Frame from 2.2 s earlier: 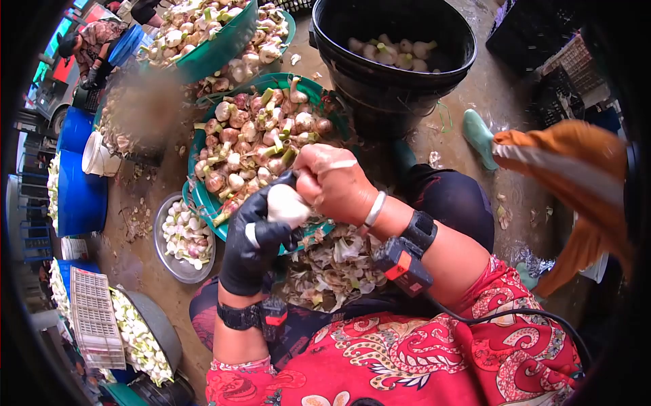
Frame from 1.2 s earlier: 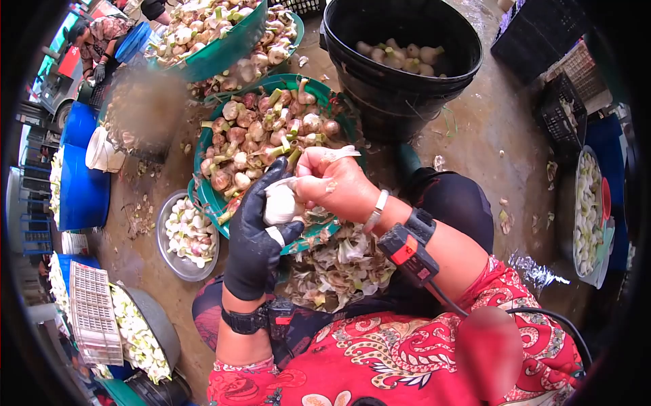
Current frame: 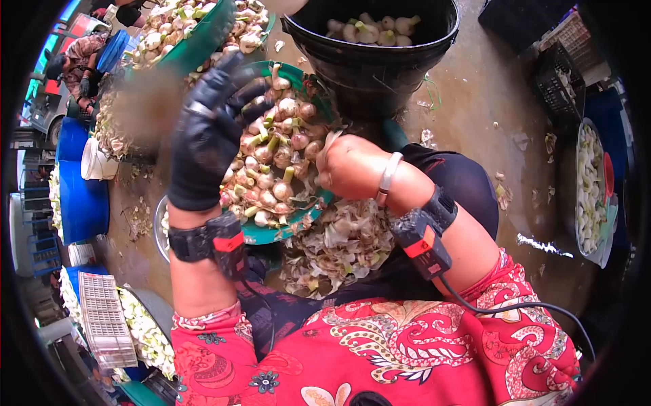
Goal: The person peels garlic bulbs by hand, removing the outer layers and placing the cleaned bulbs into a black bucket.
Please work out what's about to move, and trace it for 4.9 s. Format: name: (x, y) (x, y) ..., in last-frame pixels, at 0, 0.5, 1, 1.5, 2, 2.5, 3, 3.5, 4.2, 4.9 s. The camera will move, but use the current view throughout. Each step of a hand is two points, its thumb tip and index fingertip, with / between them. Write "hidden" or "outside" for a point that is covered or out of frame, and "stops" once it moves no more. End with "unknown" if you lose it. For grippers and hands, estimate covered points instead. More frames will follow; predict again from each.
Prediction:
garlic bulb with thick green stem: hidden (286, 183) (249, 178) (251, 183) (251, 158) (259, 162) (226, 175) (254, 12) (332, 11) (332, 11)
small garlic bulb: hidden hidden hidden hidden hidden hidden hidden hidden (296, 177) (231, 175)
left hand: (224, 101)/(246, 77) (287, 177)/(280, 173) (218, 180)/(230, 174) (222, 194)/(225, 183) (229, 187)/(233, 172) (222, 198)/(216, 174) (193, 186)/(207, 174) (180, 107)/(192, 80) (299, 175)/(302, 170) (239, 188)/(231, 160)
right hand: (331, 180)/(325, 178) (310, 121)/(304, 116) (243, 209)/(234, 151) (243, 165)/(235, 167) (235, 188)/(240, 143) (248, 180)/(230, 163) (256, 138)/(247, 130) (268, 152)/(287, 167) (297, 131)/(290, 123) (268, 163)/(270, 155)

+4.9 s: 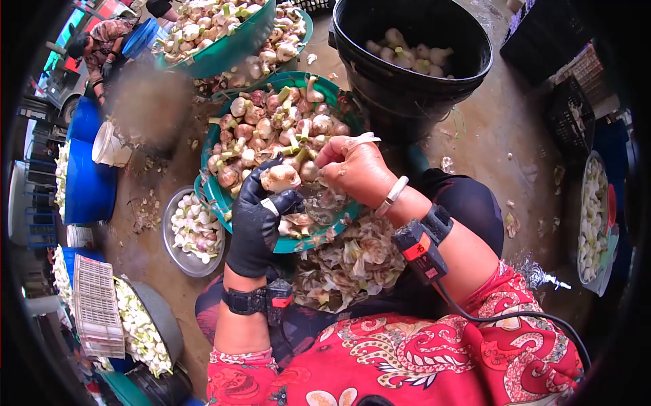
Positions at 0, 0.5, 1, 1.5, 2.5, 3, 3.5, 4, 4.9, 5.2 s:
small garlic bulb: (281, 179) (293, 179) (302, 184) (299, 180) (308, 179) (304, 187) (307, 196) (303, 187) (276, 187) (283, 191)
left hand: (289, 193)/(281, 164) (305, 195)/(293, 165) (309, 205)/(304, 173) (304, 198)/(285, 156) (291, 191)/(294, 177) (283, 200)/(290, 193) (271, 194)/(272, 187) (282, 196)/(288, 170) (269, 198)/(271, 176) (284, 207)/(273, 179)
right hand: (318, 173)/(319, 165) (311, 178)/(314, 177) (332, 165)/(317, 161) (334, 175)/(326, 165) (303, 185)/(300, 166) (301, 182)/(301, 176) (325, 207)/(300, 183) (317, 199)/(299, 171) (298, 181)/(293, 173) (300, 179)/(299, 175)

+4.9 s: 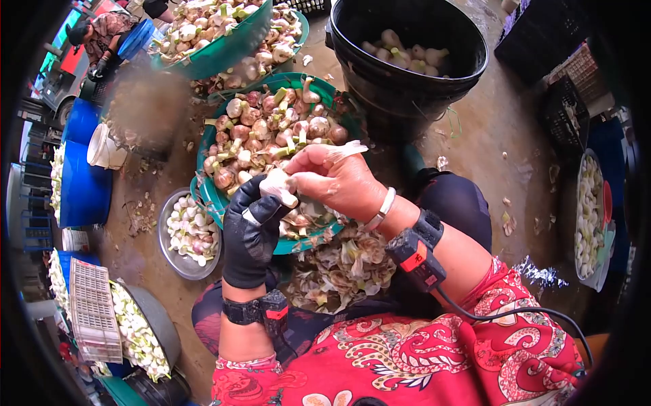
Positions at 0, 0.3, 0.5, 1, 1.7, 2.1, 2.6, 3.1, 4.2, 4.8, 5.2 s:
small garlic bulb: (277, 186) (283, 190) (281, 189) (282, 189) (277, 192) (269, 200) (270, 209) (266, 214) hidden hidden hidden
left hand: (270, 197)/(271, 175) (285, 205)/(273, 178) (287, 207)/(277, 179) (291, 204)/(276, 179) (283, 200)/(282, 177) (268, 215)/(261, 174) (285, 228)/(264, 179) (282, 228)/(253, 181) (323, 206)/(317, 193) (359, 201)/(355, 181) (343, 185)/(339, 168)
right hand: (298, 179)/(293, 171) (301, 178)/(299, 174) (302, 176)/(304, 179) (298, 184)/(301, 181) (294, 182)/(290, 176) (290, 188)/(284, 185) (278, 205)/(273, 196) (286, 203)/(277, 196) (338, 152)/(335, 147) (371, 141)/(372, 132) (377, 135)/(378, 125)

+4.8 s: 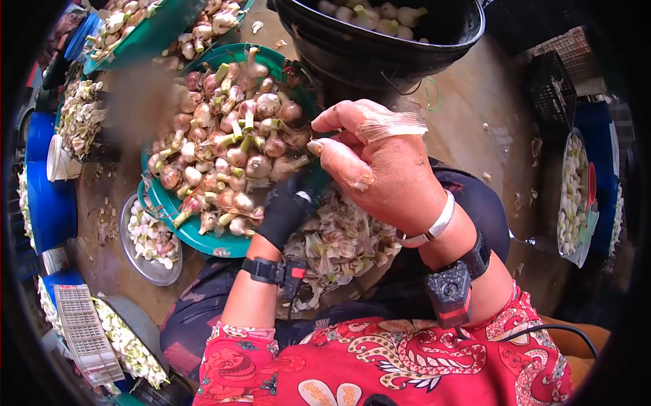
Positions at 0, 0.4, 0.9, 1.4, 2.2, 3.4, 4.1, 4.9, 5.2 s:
large pinkish garlic bulb with stem: hidden hidden (285, 167) (220, 215) (218, 221) (248, 233) (241, 239) (204, 219) (214, 200)
left hand: (319, 196)/(314, 171) (302, 171)/(296, 150) (279, 173)/(283, 161) (180, 225)/(193, 198) (182, 226)/(190, 213) (217, 240)/(213, 212) (207, 245)/(210, 227) (188, 231)/(186, 207) (186, 223)/(197, 205)
right hand: (323, 144)/(325, 128) (333, 134)/(333, 117) (305, 166)/(304, 123) (217, 254)/(202, 170) (211, 249)/(196, 197) (232, 205)/(228, 227) (240, 255)/(233, 265) (236, 234)/(222, 233) (275, 243)/(273, 230)

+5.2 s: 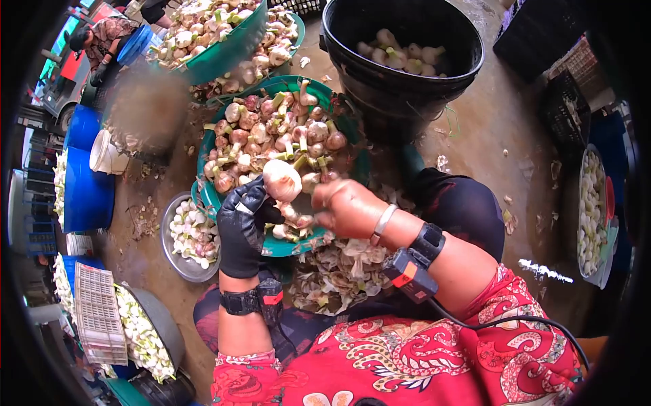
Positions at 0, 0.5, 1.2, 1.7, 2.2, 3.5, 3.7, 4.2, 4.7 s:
large pinkish garlic bulb with stem: (282, 180) (303, 163) (312, 172) (312, 175) (314, 206) (362, 13) (375, 21) (404, 39) (404, 39)
brownish garlic bulb with stem: hidden hidden hidden hidden hidden hidden hidden (345, 176) (319, 180)
left hand: (258, 193)/(267, 183) (291, 172)/(297, 168) (293, 166)/(295, 153) (292, 182)/(295, 167) (280, 196)/(282, 175) (292, 118)/(304, 102) (337, 171)/(335, 158) (335, 178)/(333, 171) (291, 194)/(295, 181)
right hand: (320, 223)/(320, 213) (326, 161)/(334, 155) (317, 190)/(316, 146) (315, 186)/(312, 144) (320, 192)/(304, 199) (357, 261)/(351, 256) (356, 263)/(349, 255) (355, 232)/(346, 217) (312, 199)/(310, 167)

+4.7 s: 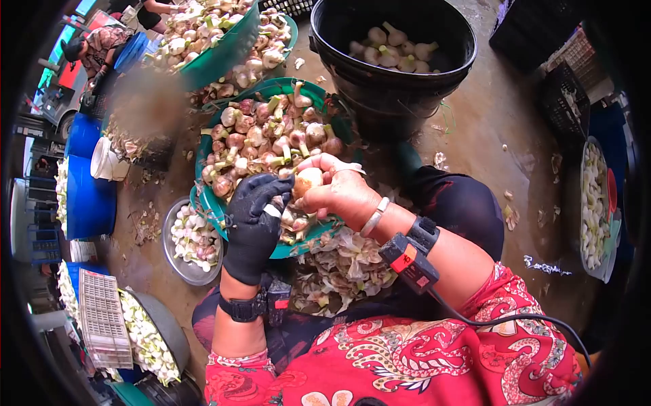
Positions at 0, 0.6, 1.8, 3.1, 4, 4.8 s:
brownish garlic bulb with stem: (308, 183) (287, 190) (285, 183) (260, 191) hidden hidden
left hand: (280, 198)/(284, 184) (263, 192)/(270, 186) (268, 210)/(272, 199) (245, 196)/(247, 178) (324, 217)/(315, 202) (262, 196)/(267, 185)
right hand: (302, 202)/(299, 170) (284, 209)/(285, 172) (278, 192)/(280, 168) (306, 180)/(302, 190) (367, 129)/(366, 123) (273, 210)/(273, 171)

